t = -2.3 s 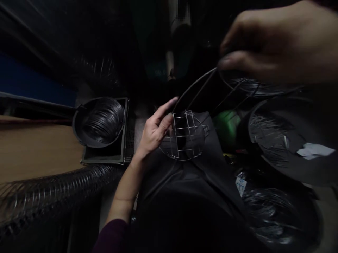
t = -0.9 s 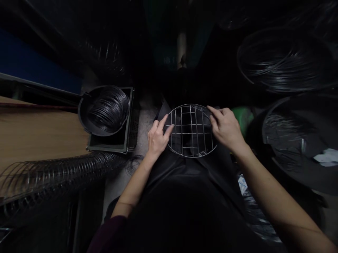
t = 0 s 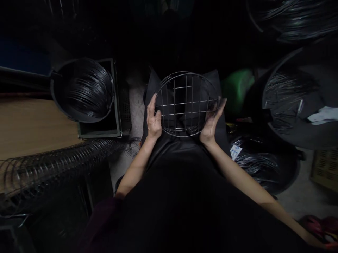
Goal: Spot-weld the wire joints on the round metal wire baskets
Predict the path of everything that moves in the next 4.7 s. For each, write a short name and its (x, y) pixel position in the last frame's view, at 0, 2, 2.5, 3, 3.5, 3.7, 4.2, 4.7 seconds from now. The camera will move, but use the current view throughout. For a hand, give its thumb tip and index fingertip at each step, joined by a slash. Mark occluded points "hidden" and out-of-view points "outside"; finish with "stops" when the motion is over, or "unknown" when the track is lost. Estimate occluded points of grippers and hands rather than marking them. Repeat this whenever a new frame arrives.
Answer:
round wire basket: (185, 107) (184, 105) (182, 104) (182, 106) (183, 107) (184, 105) (191, 100) (188, 102)
wire ring: hidden (52, 114) (129, 80) (182, 104) (183, 105) (182, 104) (186, 102) (183, 103)
left hand: (160, 112)/(156, 93) (48, 116)/(49, 117) (89, 87)/(97, 89) (161, 82)/(165, 77) (160, 86)/(162, 79) (161, 86)/(162, 80) (161, 86)/(162, 84) (147, 85)/(152, 80)
right hand: (212, 117)/(230, 99) outside (178, 135)/(174, 131) (219, 100)/(214, 96) unknown

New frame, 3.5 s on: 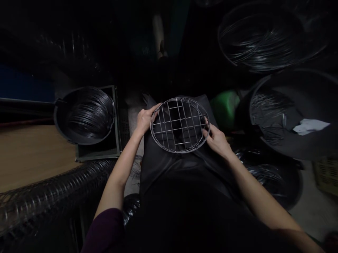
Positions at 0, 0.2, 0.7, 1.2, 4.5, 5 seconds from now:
round wire basket: (180, 125) (180, 123) (187, 119) (184, 122) (169, 111) (172, 112)
short wire piece: hidden hidden hidden hidden (253, 120) (242, 121)
left hand: (158, 110)/(159, 104) (159, 110)/(159, 105) (159, 110)/(159, 108) (147, 112)/(151, 106) (170, 125)/(158, 95) (167, 129)/(152, 101)

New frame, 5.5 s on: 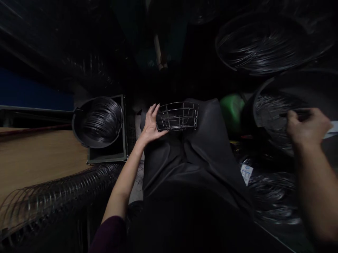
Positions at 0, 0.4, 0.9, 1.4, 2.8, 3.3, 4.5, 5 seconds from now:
round wire basket: (177, 117) (180, 114) (173, 106) (170, 85) (166, 80) (166, 81) (162, 66) (158, 74)
short wire piece: (233, 123) (217, 124) (171, 109) (169, 91) (166, 81) (166, 80) hidden hidden
left hand: (170, 131)/(159, 104) (174, 129)/(170, 102) (167, 122)/(166, 98) (161, 104)/(158, 76) (160, 94)/(156, 68) (159, 92)/(155, 65) (155, 78)/(134, 43) (149, 93)/(128, 76)

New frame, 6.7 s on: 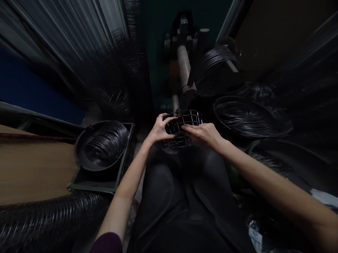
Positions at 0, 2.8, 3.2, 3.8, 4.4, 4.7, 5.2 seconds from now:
round wire basket: (183, 129) (184, 145) (183, 142) (185, 141) (183, 138) (182, 131) (181, 127)
short wire piece: hidden hidden (282, 178) (206, 153) (183, 140) (183, 132) (181, 126)
left hand: (173, 136)/(176, 119) (175, 152)/(165, 129) (177, 149)/(167, 125) (179, 149)/(179, 131) (176, 146)/(176, 129) (177, 139)/(176, 123) (175, 133)/(175, 116)

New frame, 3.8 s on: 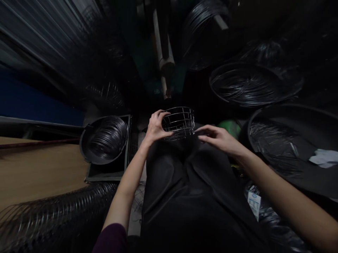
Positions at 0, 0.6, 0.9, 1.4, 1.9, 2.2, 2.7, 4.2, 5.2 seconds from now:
round wire basket: (176, 124) (174, 121) (172, 114) (170, 111) (170, 108) (167, 106) (167, 101) (173, 119) (174, 117)
short wire piece: (198, 132) (174, 123) (173, 116) (170, 110) (171, 105) hidden hidden hidden hidden
left hand: (172, 133)/(169, 115) (168, 131)/(165, 114) (168, 123)/(164, 107) (165, 117)/(162, 100) (166, 112)/(158, 94) (165, 110)/(157, 89) (163, 104)/(153, 82) (168, 128)/(165, 112) (169, 125)/(164, 111)
right hand: (197, 137)/(195, 133) (178, 127)/(172, 123) (178, 118)/(171, 116) (174, 112)/(169, 110) (173, 107)/(171, 106) (176, 103)/(174, 102) (184, 93)/(182, 93) (176, 126)/(170, 119) (177, 121)/(172, 118)

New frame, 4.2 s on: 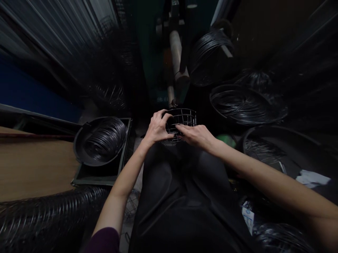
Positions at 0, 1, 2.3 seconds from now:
left hand: (173, 134)/(172, 118) (174, 131)/(171, 118) (175, 122)/(171, 108)
right hand: (181, 133)/(175, 126) (183, 128)/(177, 125) (183, 119)/(178, 117)

